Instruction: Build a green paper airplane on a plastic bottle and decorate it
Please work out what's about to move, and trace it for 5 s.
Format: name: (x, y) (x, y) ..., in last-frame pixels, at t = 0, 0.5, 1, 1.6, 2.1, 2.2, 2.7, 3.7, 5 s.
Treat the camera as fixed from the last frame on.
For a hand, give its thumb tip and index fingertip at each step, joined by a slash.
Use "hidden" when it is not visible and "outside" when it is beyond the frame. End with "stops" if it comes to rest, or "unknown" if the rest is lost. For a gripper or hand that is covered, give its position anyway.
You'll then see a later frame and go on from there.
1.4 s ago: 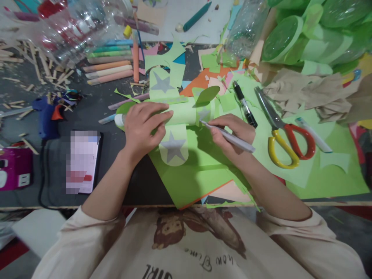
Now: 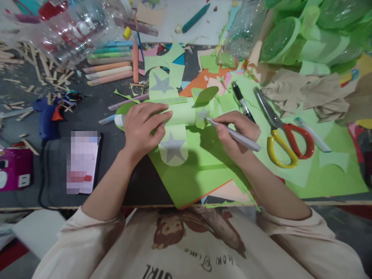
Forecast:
gray marker pen: (235, 135) (234, 135) (236, 135) (236, 135) (237, 135) (235, 135) (238, 134) (237, 136) (231, 120)
right hand: (216, 126)/(210, 128) (216, 126)/(211, 128) (217, 125)/(211, 127) (217, 126)/(211, 128) (217, 125)/(211, 129) (217, 125)/(210, 129) (217, 124)/(211, 129) (216, 125)/(211, 130) (211, 121)/(218, 98)

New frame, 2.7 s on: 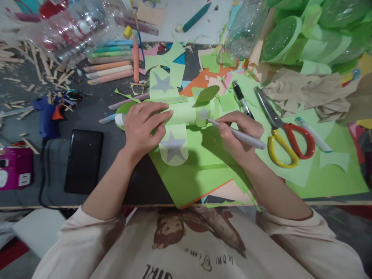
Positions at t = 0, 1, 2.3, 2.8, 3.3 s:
gray marker pen: (238, 134) (237, 135) (232, 119) (239, 130) (230, 131)
right hand: (218, 124)/(212, 129) (217, 124)/(212, 129) (212, 120)/(218, 98) (230, 126)/(224, 116) (217, 124)/(211, 122)

